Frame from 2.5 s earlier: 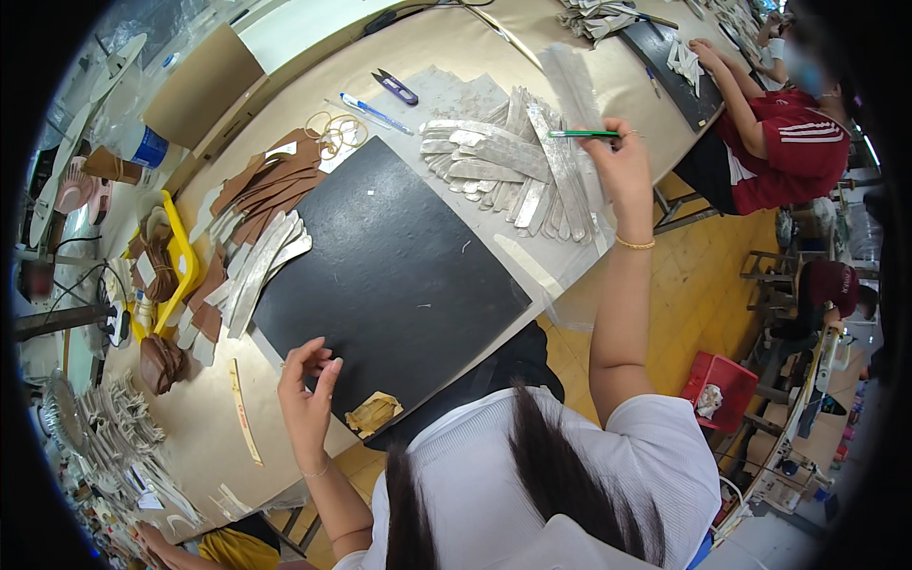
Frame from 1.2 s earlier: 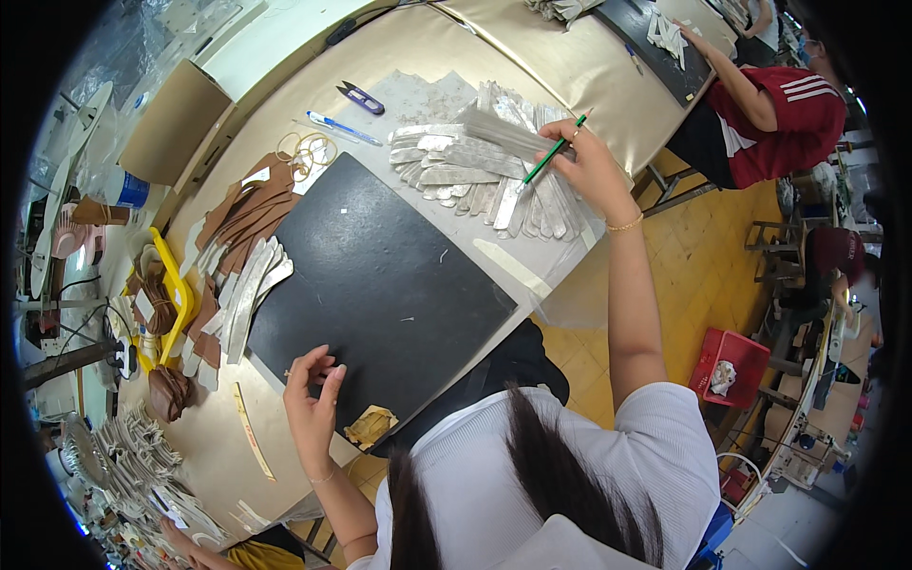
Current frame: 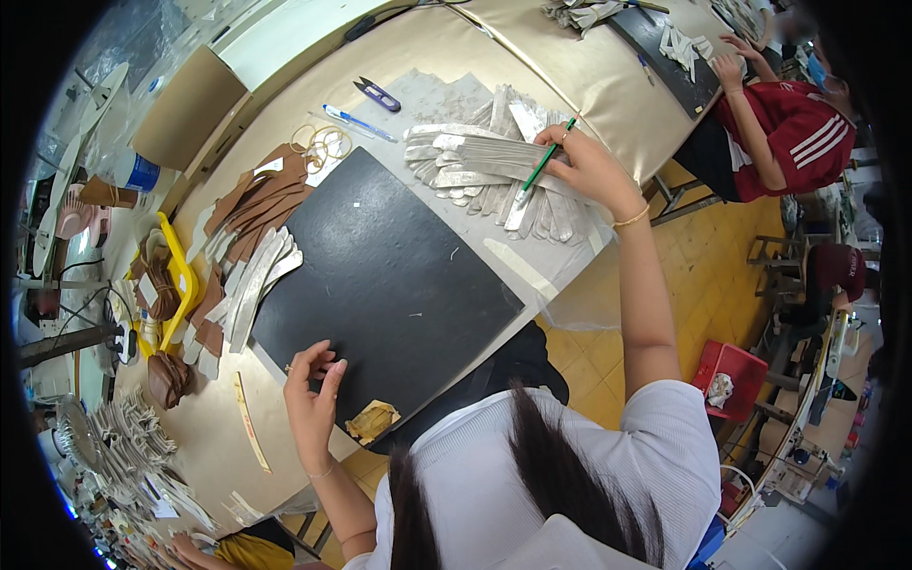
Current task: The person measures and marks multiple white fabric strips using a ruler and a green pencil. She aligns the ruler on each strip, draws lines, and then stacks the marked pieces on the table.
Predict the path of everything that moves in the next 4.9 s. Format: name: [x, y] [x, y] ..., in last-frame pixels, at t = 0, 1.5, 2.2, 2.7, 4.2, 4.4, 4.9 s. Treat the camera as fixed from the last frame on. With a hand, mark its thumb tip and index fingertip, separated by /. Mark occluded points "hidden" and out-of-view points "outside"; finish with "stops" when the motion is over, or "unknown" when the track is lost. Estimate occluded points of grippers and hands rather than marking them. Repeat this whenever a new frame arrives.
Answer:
green pencil: [547, 158] [425, 274] [339, 268] [289, 251] [412, 331] [441, 295] [460, 285]
yellow ruler template: [249, 425] [249, 425] [249, 425] [250, 422] [317, 389] [345, 388] [367, 373]
loose bunch of silver-white strips: [258, 281] [275, 298] [298, 325] [306, 328] stops
silver-white fabric strip: hidden hidden hidden hidden [371, 364] [377, 338] hidden
right hand: [542, 167]/[539, 145] [401, 271]/[400, 257] [319, 271]/[312, 263] [267, 265]/[264, 255] [393, 324]/[395, 320] [418, 290]/[420, 285] [433, 275]/[431, 264]

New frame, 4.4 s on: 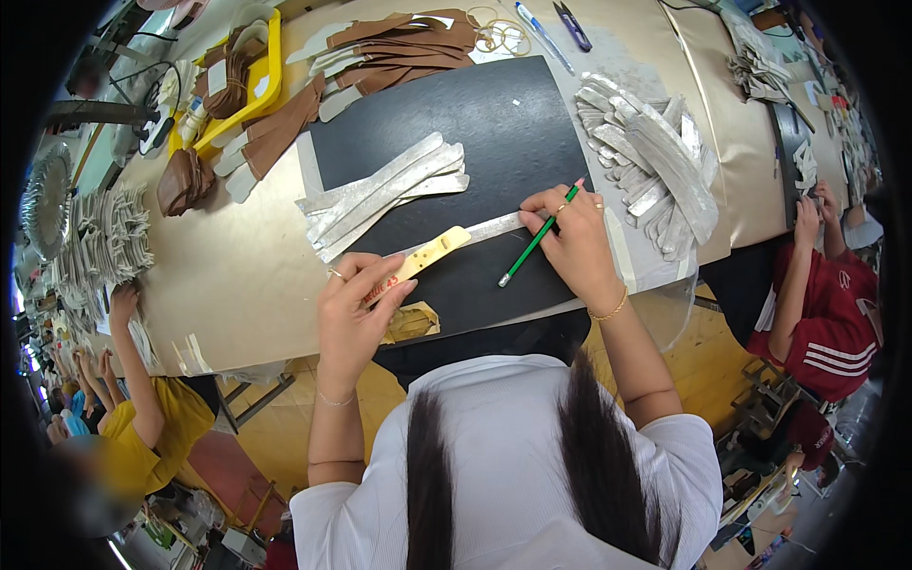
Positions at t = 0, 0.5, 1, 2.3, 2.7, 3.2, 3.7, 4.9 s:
green pencil: [542, 234] [568, 235] [563, 249] [550, 246] [520, 234] [523, 205] [448, 155] [505, 253]
yellow ruler template: [398, 275] [427, 270] [421, 273] [422, 266] [417, 271] [414, 270] [421, 280] [392, 298]
silver-white fabric strip: [453, 241] hidden hidden hidden hidden hidden hidden [416, 284]
silver-white fabric strip: hidden hidden hidden hidden hidden hidden [387, 189] [420, 265]
left hand: [408, 284]/[399, 256] [441, 275]/[437, 253] [444, 281]/[436, 254] [458, 259]/[456, 249] [458, 256]/[458, 248] [460, 257]/[458, 246] [464, 276]/[460, 264] [424, 304]/[415, 285]
right hand: [521, 216]/[528, 213] [547, 210]/[552, 199] [542, 222]/[547, 208] [480, 240]/[476, 234] [467, 240]/[474, 237] [461, 223]/[463, 214] [433, 149]/[436, 136] [485, 238]/[488, 228]

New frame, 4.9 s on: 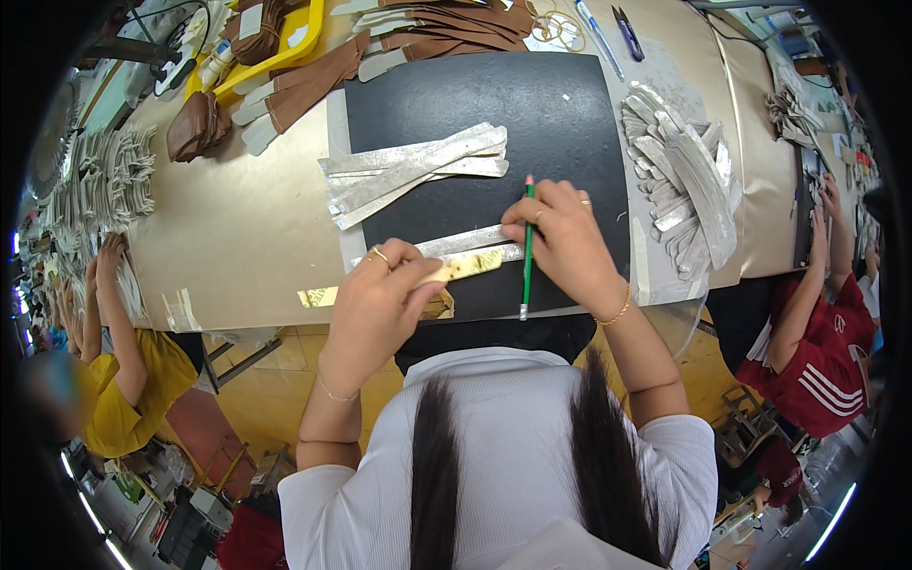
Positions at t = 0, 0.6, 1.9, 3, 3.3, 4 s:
green pencil: [529, 247] [588, 234] [528, 233] [558, 209] [541, 226] [588, 214]
yellow ruler template: [410, 278] [435, 249] [426, 250] [349, 263] [346, 252] [428, 241]
silver-white fabric strip: hidden hidden hidden [461, 192] [449, 214] hidden
left hand: [439, 288]/[433, 267] [468, 255]/[466, 234] [473, 248]/[475, 239] [376, 257]/[367, 237] [370, 248]/[360, 228] [464, 243]/[464, 224]
right hand: [510, 228]/[514, 218] [567, 204]/[574, 196] [478, 234]/[491, 234] [526, 188]/[528, 175] [514, 206]/[517, 195] [569, 186]/[571, 165]

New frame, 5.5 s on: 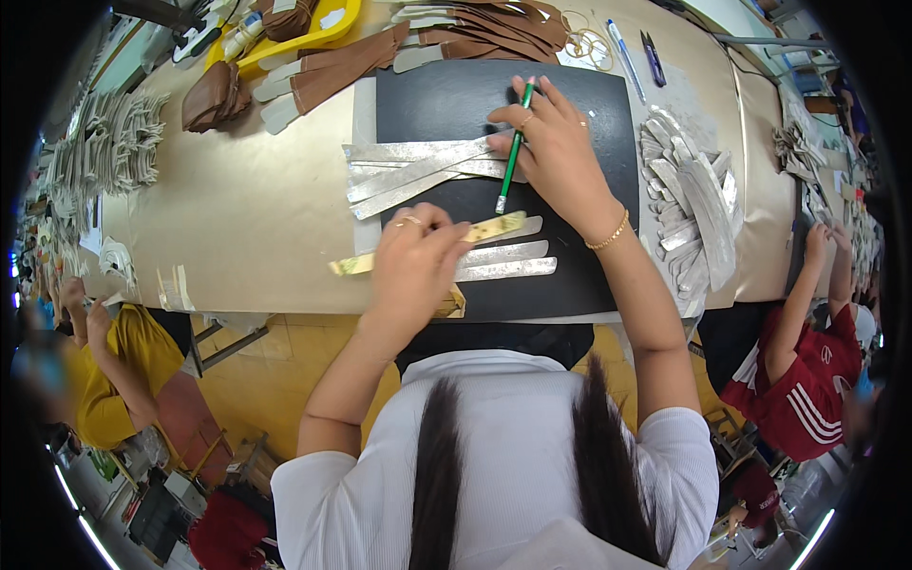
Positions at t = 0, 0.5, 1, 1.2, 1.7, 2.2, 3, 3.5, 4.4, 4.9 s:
green pencil: [516, 147] [557, 197] [522, 214] [580, 193] [591, 207] [601, 225] [533, 219] [517, 112] [510, 207] [508, 213]
yellow ruler template: [428, 244] [349, 230] [385, 234] [427, 227] [435, 224] [434, 224] [433, 225] [430, 187] [367, 322] [356, 242]
loose bunch of silver-white strips: [433, 167] [433, 167] [433, 167] [433, 167] [433, 167] [433, 167] [433, 167] [432, 128] [432, 120] [432, 120]
silver-white fabric strip: [432, 165] [466, 178] [448, 218] hidden hidden hidden hidden [431, 190] stops
silver-white fabric strip: hidden hidden hidden hidden hidden hidden hidden hidden [424, 209] [446, 216]
left hand: [473, 244]/[472, 230] [372, 224]/[360, 206] [411, 230]/[405, 210] [452, 230]/[450, 210] [470, 225]/[470, 208] [470, 223]/[471, 207] [474, 221]/[474, 209] [467, 192]/[468, 177] [378, 337]/[386, 306] [382, 251]/[379, 226]
right hand: [503, 133]/[504, 121] [530, 185]/[535, 174] [513, 204]/[508, 202] [547, 184]/[552, 169] [565, 188]/[571, 175] [563, 186]/[561, 165] [486, 211]/[495, 207] [508, 107]/[508, 93] [490, 200]/[483, 191] [505, 208]/[498, 206]

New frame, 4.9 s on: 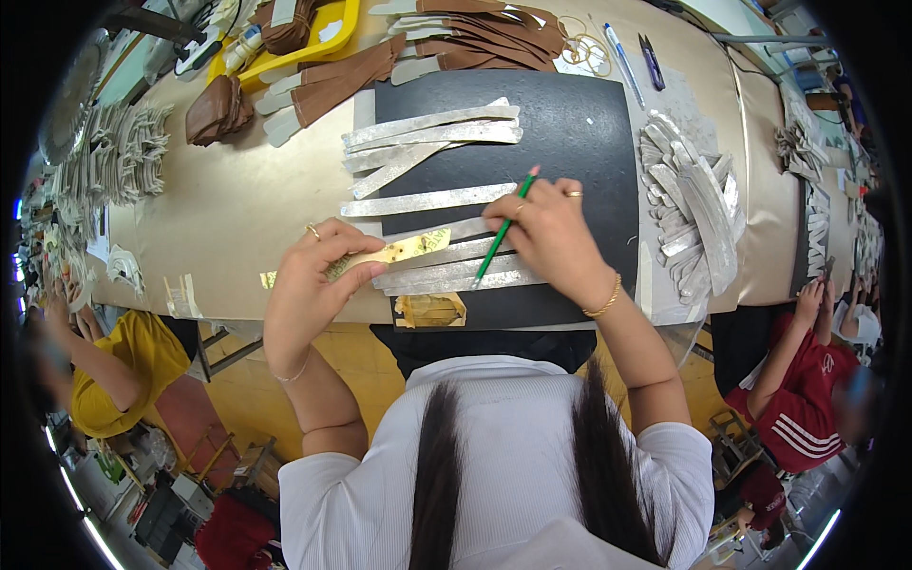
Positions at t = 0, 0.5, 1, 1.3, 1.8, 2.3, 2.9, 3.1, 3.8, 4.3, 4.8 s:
green pencil: [506, 228] [597, 215] [588, 220] [595, 227] [546, 226] [584, 207] [505, 136] [514, 160] [545, 180] [591, 193] [600, 205]
yellow ruler template: [356, 261] [428, 247] [435, 243] [435, 244] [431, 245] [436, 242] [409, 228] [422, 247] [395, 230] [433, 209] [432, 209]
silver-white fabric strip: hidden hidden hidden hidden hidden hidden [429, 138] [440, 151] [447, 209] hidden hidden
left hand: [381, 269]/[378, 244] [459, 249]/[455, 230] [467, 244]/[467, 224] [470, 242]/[470, 224] [470, 239]/[474, 226] [471, 237]/[472, 225] [439, 227]/[434, 211] [452, 250]/[449, 232] [432, 231]/[426, 214] [469, 213]/[465, 194] [471, 210]/[470, 193]
right hand: [504, 223]/[496, 221] [579, 202]/[583, 192] [573, 207]/[578, 196] [579, 199]/[576, 182] [493, 228]/[496, 223] [504, 205]/[505, 198] [482, 139]/[490, 127] [482, 161]/[487, 149] [516, 179]/[516, 163] [559, 183]/[563, 168] [555, 171]/[552, 145]

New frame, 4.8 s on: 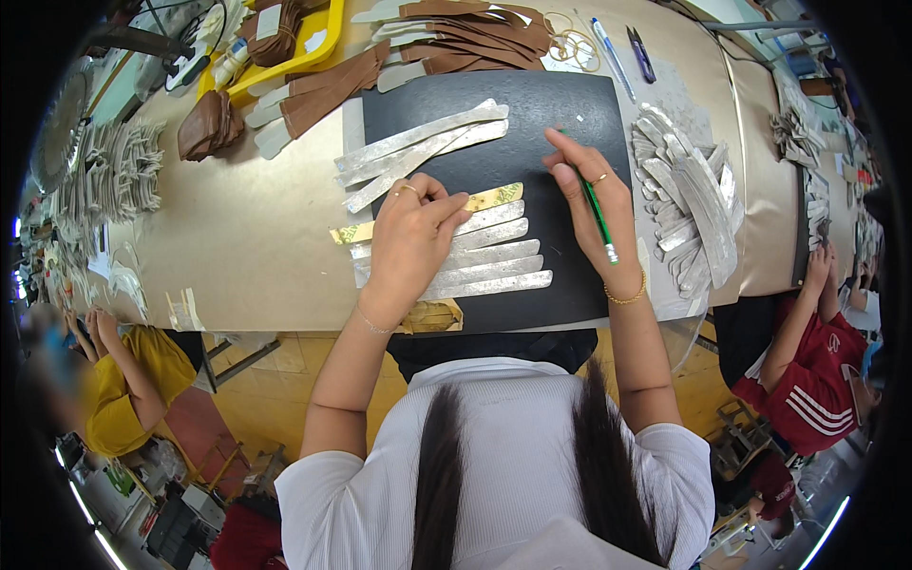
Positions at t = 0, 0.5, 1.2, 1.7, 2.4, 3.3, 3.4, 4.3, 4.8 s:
green pencil: [594, 204] [524, 188] [510, 119] [498, 118] [520, 199] [524, 192] [572, 184] [574, 224] [508, 214]
yellow ruler template: [426, 214] [423, 216] [428, 213] [388, 225] [296, 228] [394, 237] [412, 237] [422, 226] [418, 228]
silver-white fabric strip: hidden hidden [416, 136] [414, 135] [429, 208] [439, 205] stops
left hand: [465, 213]/[464, 196] [469, 212]/[465, 198] [470, 211]/[468, 197] [424, 222]/[417, 206] [311, 224]/[297, 207] [420, 239]/[415, 220] [443, 239]/[438, 222] [453, 230]/[453, 213] [453, 229]/[458, 221]
right hand: [547, 171]/[543, 145] [475, 194]/[487, 202] [478, 121]/[482, 101] [475, 125]/[478, 111] [473, 199]/[480, 192] [493, 200]/[493, 178] [530, 180]/[536, 157] [525, 199]/[521, 176] [465, 220]/[477, 213]

